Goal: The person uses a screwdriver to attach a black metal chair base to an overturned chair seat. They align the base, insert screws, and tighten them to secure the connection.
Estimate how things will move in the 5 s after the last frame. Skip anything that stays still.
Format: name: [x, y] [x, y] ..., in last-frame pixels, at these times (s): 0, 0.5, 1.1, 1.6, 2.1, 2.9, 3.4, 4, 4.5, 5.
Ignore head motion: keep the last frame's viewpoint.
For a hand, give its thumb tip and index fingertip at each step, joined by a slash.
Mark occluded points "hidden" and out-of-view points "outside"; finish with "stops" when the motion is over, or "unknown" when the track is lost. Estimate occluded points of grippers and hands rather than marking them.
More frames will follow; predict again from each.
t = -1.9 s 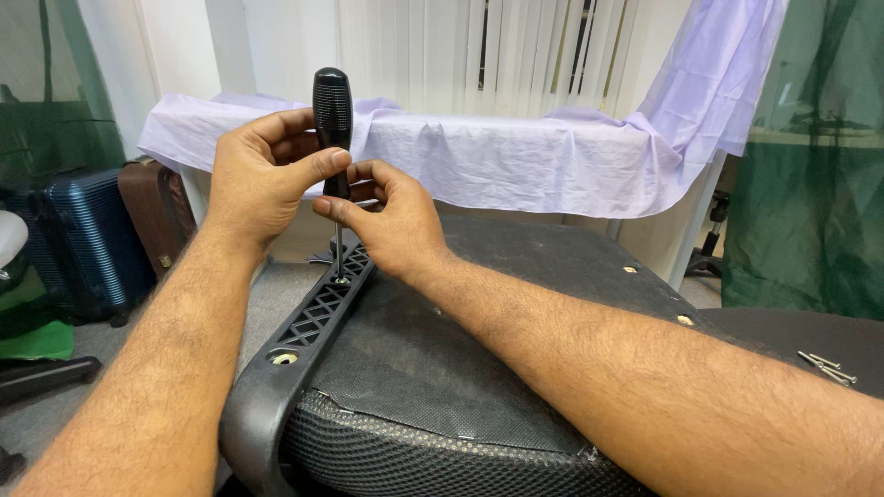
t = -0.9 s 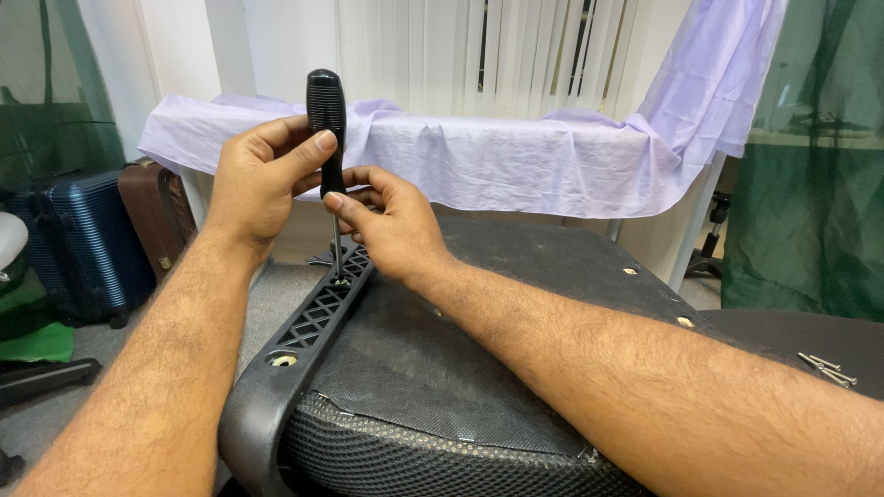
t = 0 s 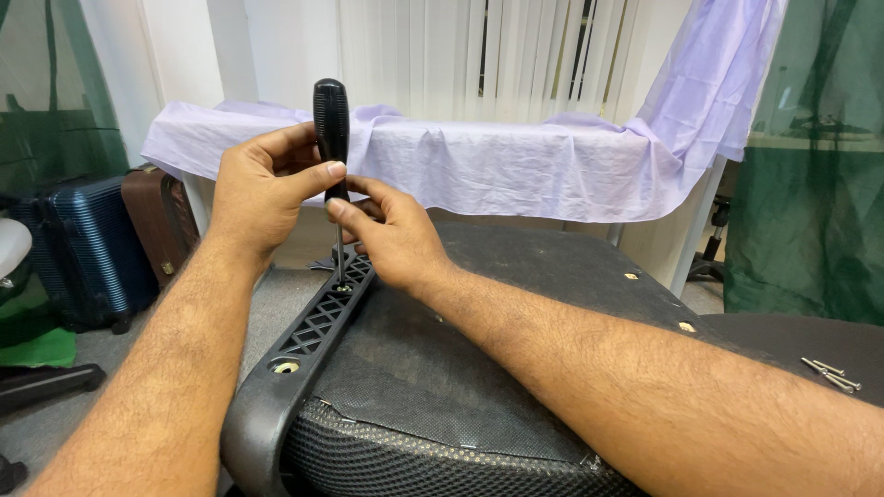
black-handled screwdriver: [336, 185] [348, 189] [385, 177] [398, 183] [411, 182] [417, 222] [434, 290] [443, 297] [443, 297] [436, 292]
short silver screw: [343, 289] [344, 289] [345, 290] hidden hidden hidden hidden [446, 254] [471, 263] [680, 271]
left hand: [339, 168]/[329, 133] [321, 193]/[329, 196] [341, 293]/[328, 286] [353, 293]/[336, 288] [352, 284]/[332, 284] [374, 218]/[388, 225] [405, 247]/[416, 248] [441, 252]/[431, 230] [441, 271]/[449, 241] [442, 288]/[451, 269]
right hand: [334, 207]/[334, 184] [339, 222]/[343, 195] [368, 208]/[375, 190] [381, 213]/[387, 197] [394, 207]/[399, 193] [418, 236]/[413, 245] [437, 309]/[448, 292] [439, 269]/[443, 251] [471, 273]/[479, 269] [681, 276]/[671, 267]

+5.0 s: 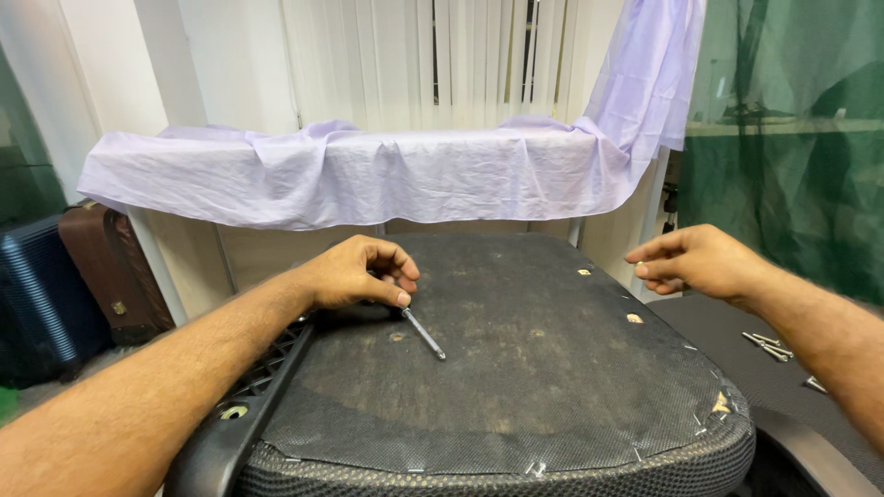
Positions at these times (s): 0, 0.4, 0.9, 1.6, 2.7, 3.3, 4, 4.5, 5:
black-handled screwdriver: [403, 306] [408, 308] [421, 308] [420, 308] [381, 304] [425, 303] [430, 306] [438, 299] [446, 304]
black plastic armrest: [257, 387] [257, 387] [257, 387] [257, 387] [257, 387] [265, 355] [163, 356] [170, 437] [190, 454]
short silver screw: [639, 264] [743, 296] [854, 352] [845, 375] hidden hidden hidden hidden hidden
left hand: [408, 302]/[416, 282] [412, 309]/[414, 296] [423, 309]/[425, 296] [420, 306]/[424, 294] [402, 308]/[394, 278] [339, 321]/[313, 301] [186, 296]/[185, 308] [181, 479]/[158, 450] outside/[197, 477]
right hand: [641, 269]/[632, 261] [749, 299]/[738, 293] [846, 356]/[849, 347] [838, 366]/[832, 366] [527, 261]/[515, 229] [448, 310]/[448, 295] [454, 310]/[453, 294] [461, 304]/[456, 286] [467, 308]/[458, 287]

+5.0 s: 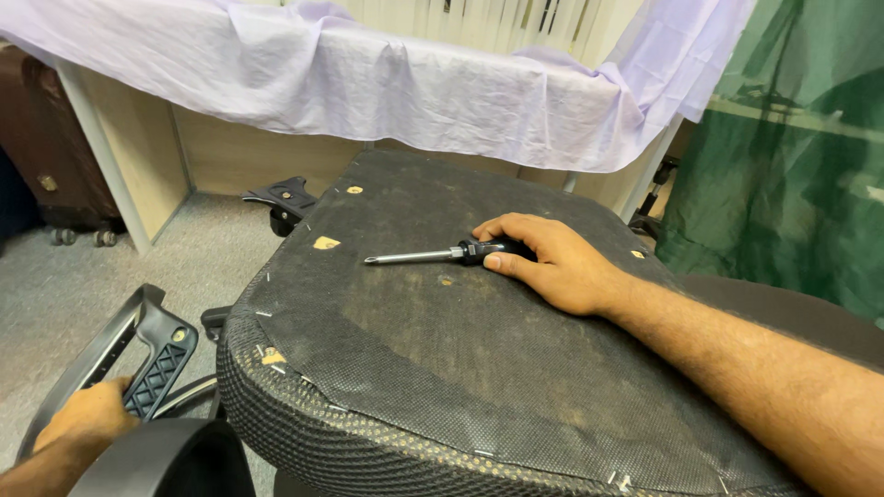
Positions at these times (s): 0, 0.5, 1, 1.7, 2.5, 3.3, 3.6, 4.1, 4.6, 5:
black-handled screwdriver: [463, 253] [466, 253] [471, 256] [597, 256] [543, 269] [472, 241] [469, 237] [486, 249] [486, 255] [503, 203]
black plastic armrest: [131, 373] [121, 376] [166, 370] [166, 370] [166, 370] hidden hidden hidden hidden hidden
black padded chair seat: [490, 318] [490, 318] [490, 318] [442, 304] [426, 344] [452, 357] [454, 349] [474, 348] [478, 350] [433, 347]
black metal chair base: [283, 197] [283, 197] [283, 197] [283, 197] [283, 197] [283, 197] [283, 197] [383, 215] [392, 196] [419, 183]
left hand: [141, 428]/[132, 393] [148, 444]/[137, 401] [250, 224]/[256, 242] [247, 269]/[256, 259] [220, 346]/[203, 348] [308, 171]/[296, 187] [337, 185]/[317, 198] [341, 190]/[321, 202] [357, 184]/[339, 194] [380, 164]/[362, 172]
right hand: [490, 262]/[477, 236] [489, 263]/[478, 242] [495, 262]/[481, 247] [583, 284]/[585, 311] [539, 304]/[565, 306] [470, 282]/[492, 261] [467, 280]/[490, 262] [483, 290]/[508, 275] [483, 287]/[502, 269] [486, 216]/[489, 228]

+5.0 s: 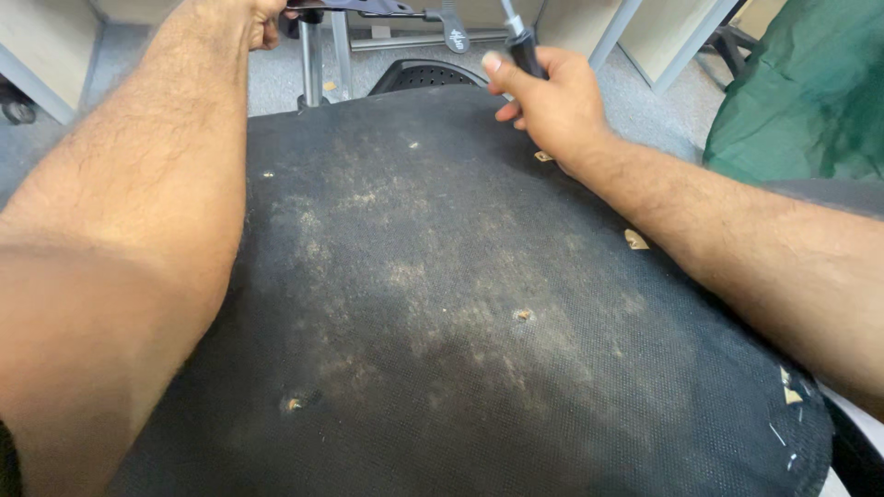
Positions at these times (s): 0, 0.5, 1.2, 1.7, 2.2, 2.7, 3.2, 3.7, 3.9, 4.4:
black-handled screwdriver: [518, 33] [466, 7] [511, 52] outside outside outside outside outside [749, 118] [492, 240]
black metal chair base: [338, 10] outside outside outside outside outside outside hidden hidden [244, 229]
left hand: outside outside [332, 138]/[275, 108] [330, 140]/[264, 111] [338, 140]/[323, 110] outside outside outside outside outside
right hand: [488, 61]/[497, 81] outside [478, 80]/[469, 108] outside outside outside outside [611, 73]/[702, 7] [552, 233]/[584, 207] [526, 289]/[423, 265]

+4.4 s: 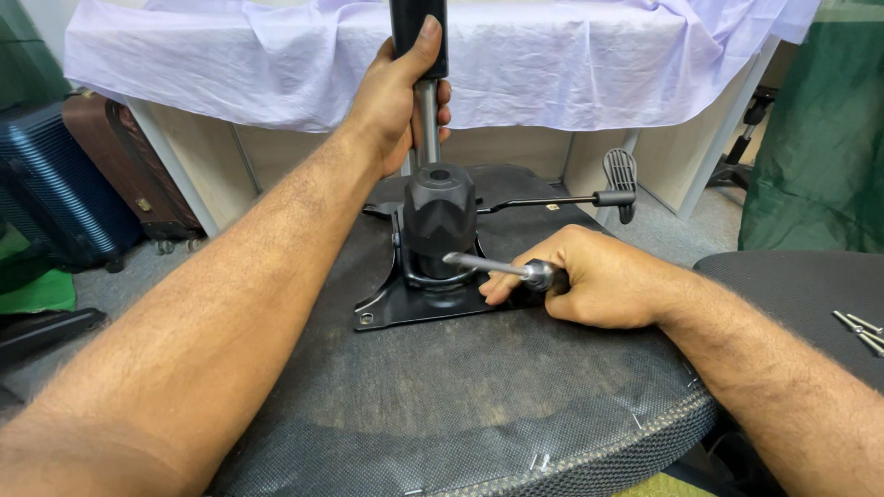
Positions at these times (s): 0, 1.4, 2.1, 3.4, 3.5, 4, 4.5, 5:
black-handled screwdriver: [533, 275] [436, 171] [444, 172] [449, 210] [449, 206] [453, 206] stops
black metal chair base: [438, 221] [412, 202] [421, 204] [429, 212] stops
left hand: [429, 23]/[434, 49] [390, 237]/[405, 191] [349, 323]/[351, 296] [361, 322]/[356, 297] [363, 321]/[357, 297] [369, 316]/[365, 292] stops
right hand: [560, 308]/[488, 293] [393, 223]/[397, 179] [407, 210]/[411, 161] [414, 253]/[428, 159] [414, 253]/[428, 159] [417, 254]/[429, 163] [415, 251]/[422, 158] [414, 251]/[429, 154]

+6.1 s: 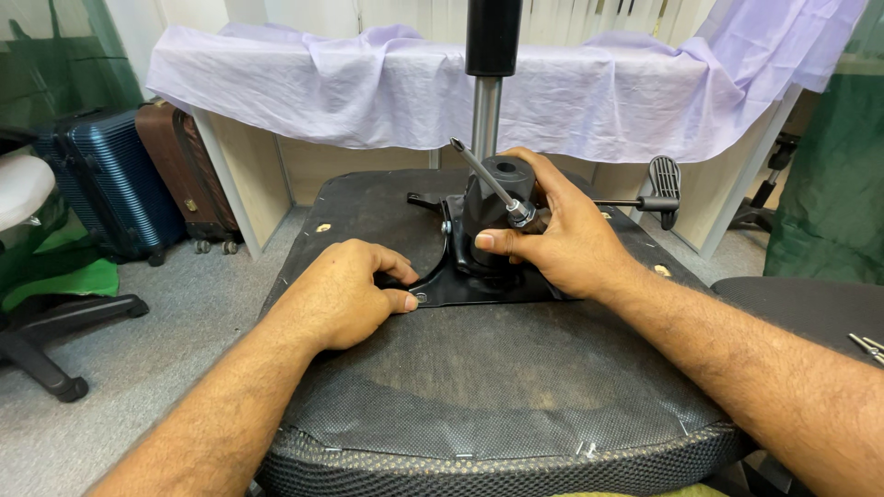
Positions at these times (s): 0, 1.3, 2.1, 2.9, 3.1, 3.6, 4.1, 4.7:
black-handled screwdriver: [519, 213] [521, 215] [571, 167] [543, 132] [534, 140] [540, 147] [554, 150] [559, 153]
black metal chair base: [492, 210] [493, 215] [496, 214] [515, 247] stops
left hand: [422, 304]/[415, 286] [430, 280]/[417, 246] [495, 190]/[501, 151] [551, 147]/[546, 112] [539, 129]/[550, 130] [543, 137]/[555, 134] [561, 147]/[572, 143] [562, 150]/[574, 144]
right hand: [478, 247]/[490, 169] [481, 244]/[509, 144] [540, 187]/[538, 189] [544, 164]/[560, 137] [540, 171]/[551, 144] [604, 210]/[608, 181] [833, 259]/[839, 253] outside

